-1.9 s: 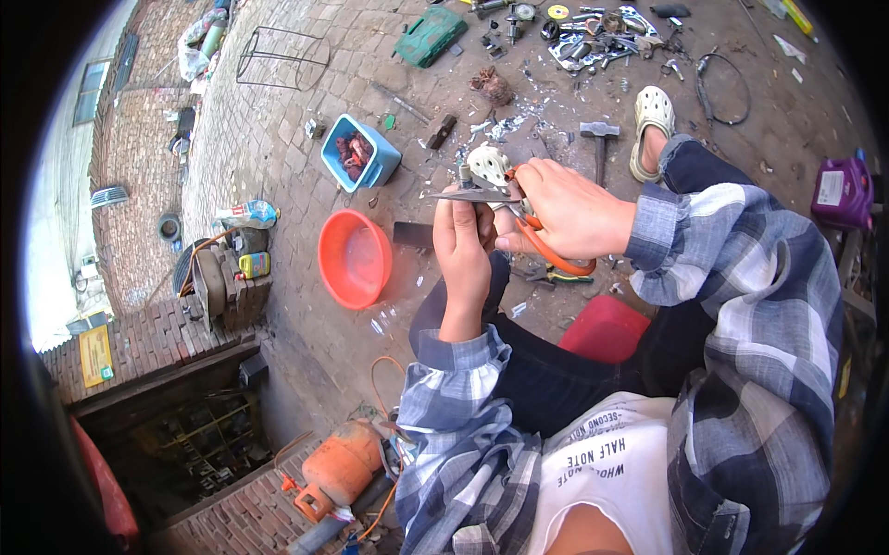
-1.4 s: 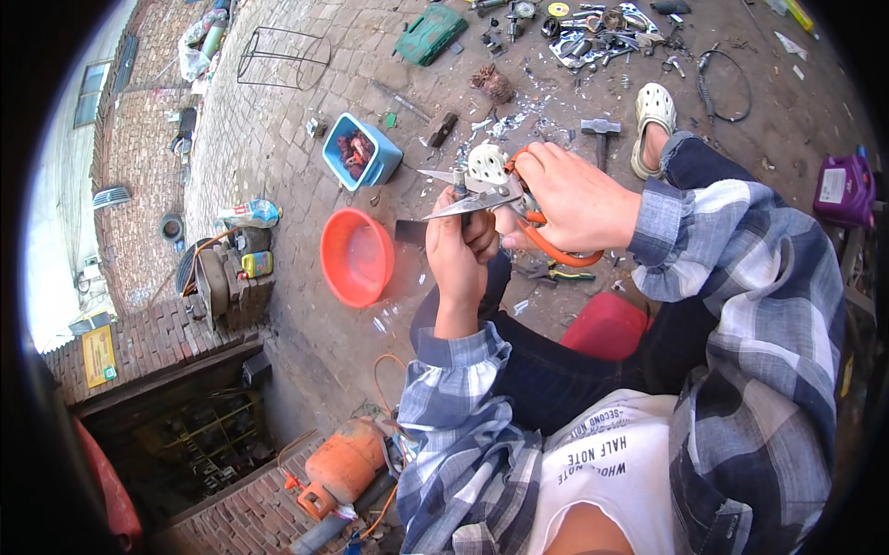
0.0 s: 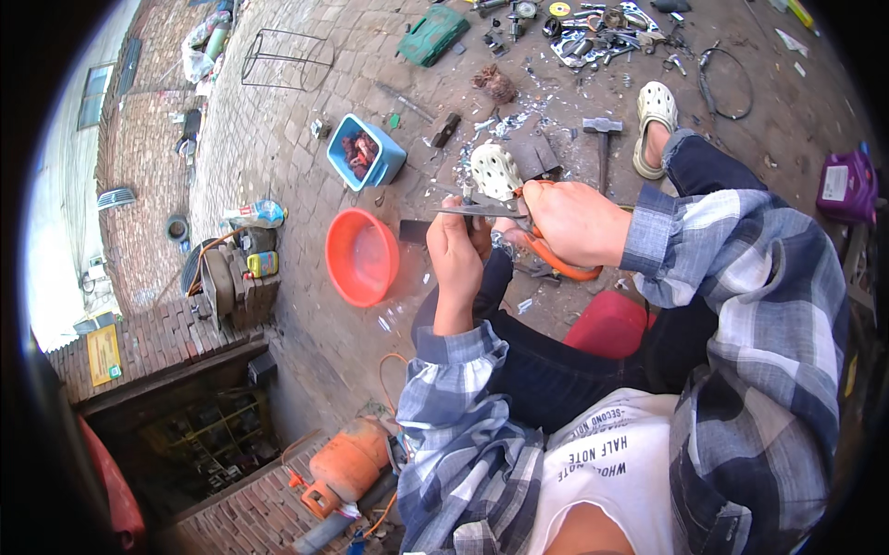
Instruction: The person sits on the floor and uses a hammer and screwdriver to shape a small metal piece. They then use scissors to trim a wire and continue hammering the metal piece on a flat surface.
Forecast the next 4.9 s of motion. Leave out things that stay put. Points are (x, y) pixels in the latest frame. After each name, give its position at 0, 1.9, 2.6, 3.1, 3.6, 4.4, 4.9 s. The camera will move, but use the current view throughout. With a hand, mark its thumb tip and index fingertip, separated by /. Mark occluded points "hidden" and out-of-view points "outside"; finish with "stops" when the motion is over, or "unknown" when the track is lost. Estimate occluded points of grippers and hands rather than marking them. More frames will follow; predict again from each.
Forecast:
orange-handled scissors: (520, 219) (520, 200) (525, 214) (511, 194) (514, 198) (537, 215) (538, 219)
left hand: (442, 204)/(475, 225) (471, 213)/(485, 211) (484, 221)/(487, 231) (455, 221)/(474, 211) (458, 223)/(475, 213) (492, 222)/(495, 229) (476, 211)/(482, 219)
right hand: (510, 239)/(538, 204) (524, 236)/(533, 178) (526, 243)/(548, 207) (528, 237)/(534, 178) (529, 239)/(532, 171) (539, 245)/(553, 195) (525, 248)/(563, 228)

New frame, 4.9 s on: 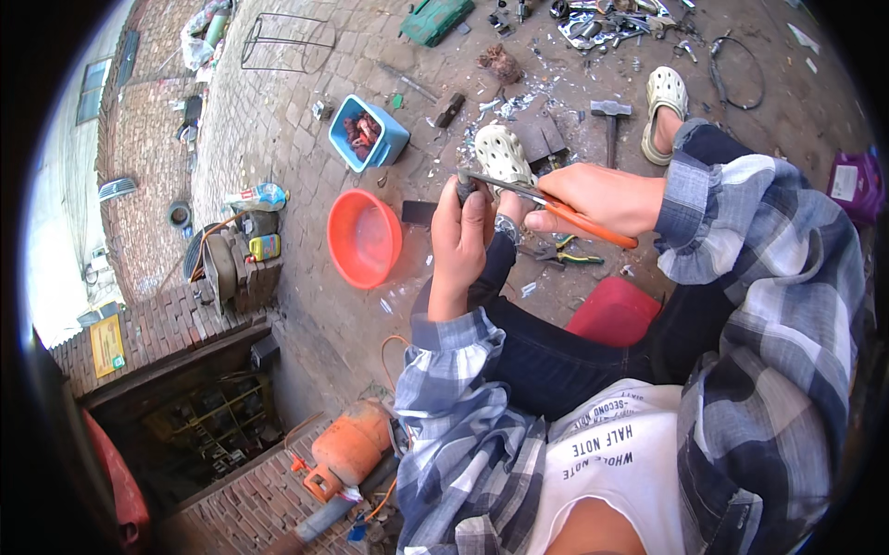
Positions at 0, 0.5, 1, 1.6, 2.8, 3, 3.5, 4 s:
orange-handled scissors: (545, 201) (531, 161) (529, 164) (533, 177) (538, 192) (532, 184) (536, 187) (540, 204)
small dark metal piece with silver tip: (465, 189) (456, 186) (442, 176) (458, 181) (460, 168) (457, 169) (460, 161) (426, 168)
left hand: (480, 192)/(486, 200) (470, 189)/(479, 183) (441, 186)/(460, 174) (457, 189)/(466, 176) (464, 181)/(465, 174) (469, 178)/(461, 171) (468, 176)/(458, 170) (423, 179)/(423, 169)
right hand: (531, 231)/(569, 211) (546, 217)/(560, 147) (549, 223)/(555, 149) (542, 222)/(552, 160) (525, 223)/(558, 203) (525, 212)/(556, 188) (527, 212)/(559, 190) (538, 207)/(577, 238)

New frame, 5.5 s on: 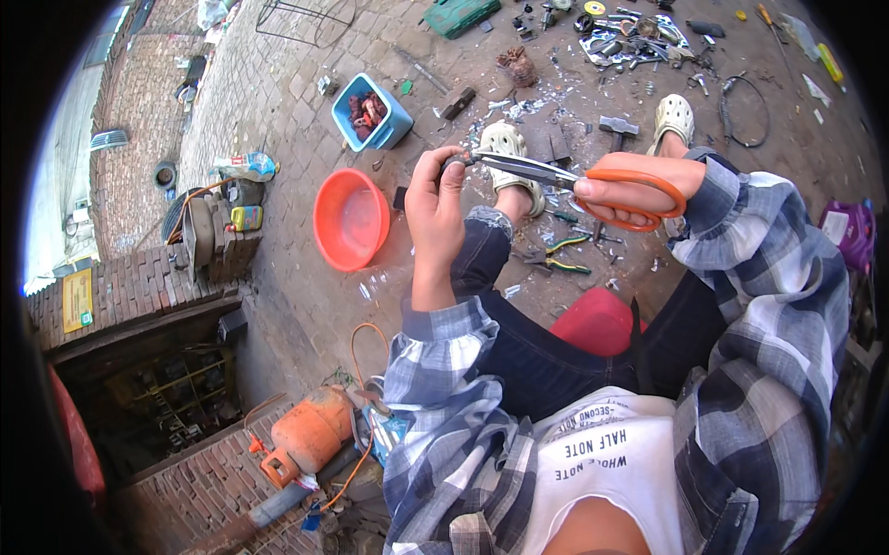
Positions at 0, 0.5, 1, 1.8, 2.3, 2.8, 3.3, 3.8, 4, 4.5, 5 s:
orange-handled scissors: (578, 183) (582, 190) (580, 189) (591, 189) (588, 179) (590, 187) (590, 191) (577, 169) (572, 166) (576, 182) (575, 179)
small dark metal piece with silver tip: (460, 161) (464, 163) (465, 163) (474, 155) (477, 156) (480, 161) (480, 164) (459, 150) (453, 149) (465, 148) (471, 144)
left hand: (460, 163)/(463, 156) (459, 163)/(469, 158) (463, 163)/(469, 155) (465, 160)/(476, 157) (474, 163)/(475, 151) (477, 167)/(478, 157) (480, 168)/(480, 156) (443, 150)/(469, 149) (430, 149)/(466, 156) (444, 151)/(474, 163) (459, 151)/(478, 154)
right hand: (576, 186)/(621, 219) (572, 200)/(615, 228) (578, 193)/(626, 223) (584, 216)/(619, 190) (585, 174)/(624, 216) (579, 214)/(622, 208) (581, 219)/(623, 212) (570, 203)/(603, 170) (563, 201)/(597, 170) (567, 208)/(604, 198) (565, 204)/(602, 191)

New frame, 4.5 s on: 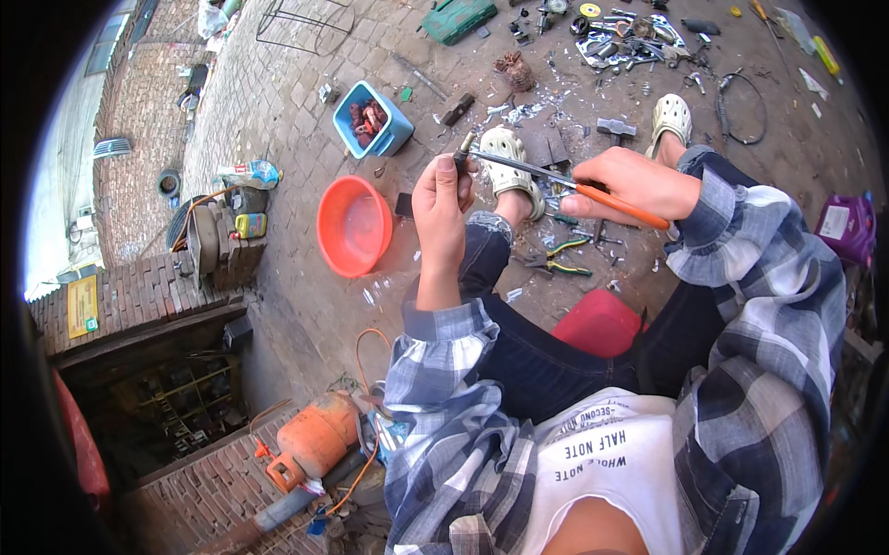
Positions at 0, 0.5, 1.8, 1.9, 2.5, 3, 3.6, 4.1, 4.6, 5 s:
orange-handled scissors: (571, 185) (570, 182) (583, 261) stops
small dark metal piece with silver tip: (463, 154) (468, 150) (440, 164) (432, 161) (537, 148) stops
green-handled screwdriver: (561, 219) (561, 219) (561, 219) (561, 219) (561, 219) (560, 221) (552, 144) (558, 126) (559, 132) (548, 132)
left hand: (442, 157)/(472, 168) (457, 156)/(476, 159) (426, 172)/(453, 165) (424, 171)/(447, 164) (541, 155)/(535, 150) (541, 156)/(536, 151) (536, 151)/(537, 148) (535, 150)/(538, 143) (536, 157)/(533, 149) (535, 158)/(533, 150)
right hand: (563, 210)/(600, 200) (561, 206)/(599, 193) (585, 255)/(590, 241) (577, 242)/(583, 227) (585, 228)/(588, 220) (577, 240)/(576, 221) (571, 144)/(568, 142) (563, 120)/(575, 122) (563, 134)/(570, 132) (558, 141)/(559, 134)

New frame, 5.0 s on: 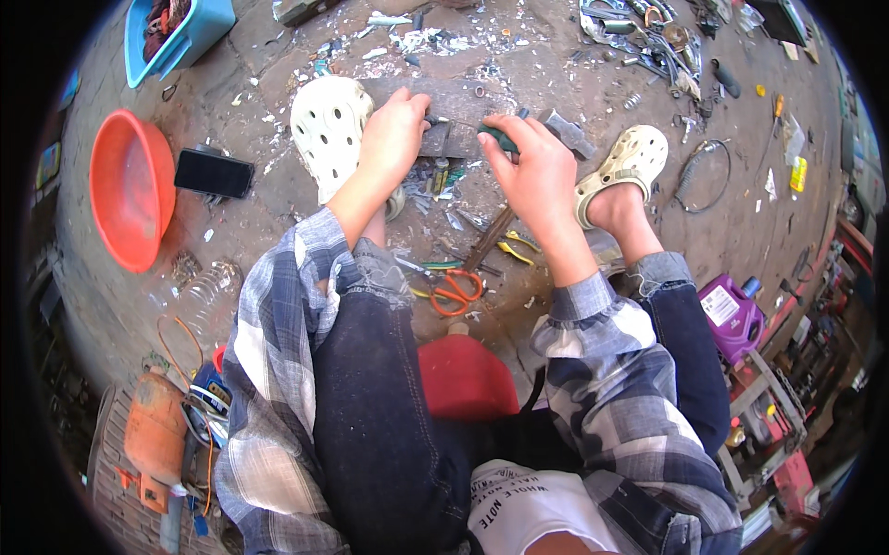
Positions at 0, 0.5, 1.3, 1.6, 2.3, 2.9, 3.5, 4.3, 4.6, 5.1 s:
green-handled screwdriver: (483, 130) (478, 136) (476, 139) (485, 135) (488, 151) (494, 148) (492, 137) (475, 140) stops
right hand: (486, 139)/(492, 125) (484, 147)/(487, 130) (484, 155)/(484, 138) (494, 147)/(493, 130) (495, 165)/(493, 146) (501, 158)/(503, 144) (501, 141)/(502, 131) (486, 150)/(485, 134) (482, 147)/(482, 132) (471, 141)/(477, 132)

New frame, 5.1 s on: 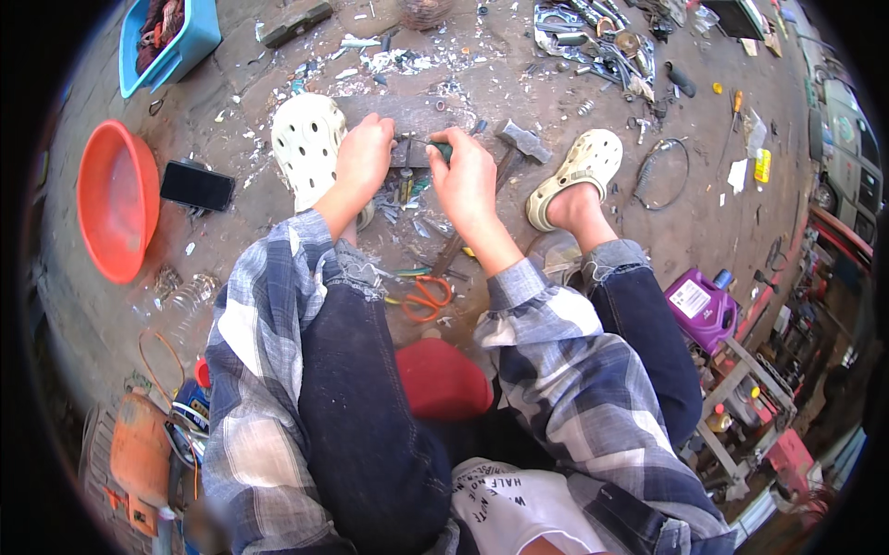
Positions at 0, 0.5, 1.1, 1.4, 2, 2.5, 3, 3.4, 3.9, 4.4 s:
green-handled screwdriver: (432, 146) (439, 140) (431, 140) (440, 155) (439, 158) (437, 157) (429, 151) (437, 155) (444, 159) (454, 165)
right hand: (433, 150)/(439, 142) (444, 151)/(447, 137) (428, 142)/(440, 137) (447, 163)/(446, 145) (446, 171)/(441, 152) (441, 167)/(439, 151) (430, 160)/(432, 147) (446, 165)/(441, 147) (451, 173)/(446, 154) (457, 164)/(451, 161)

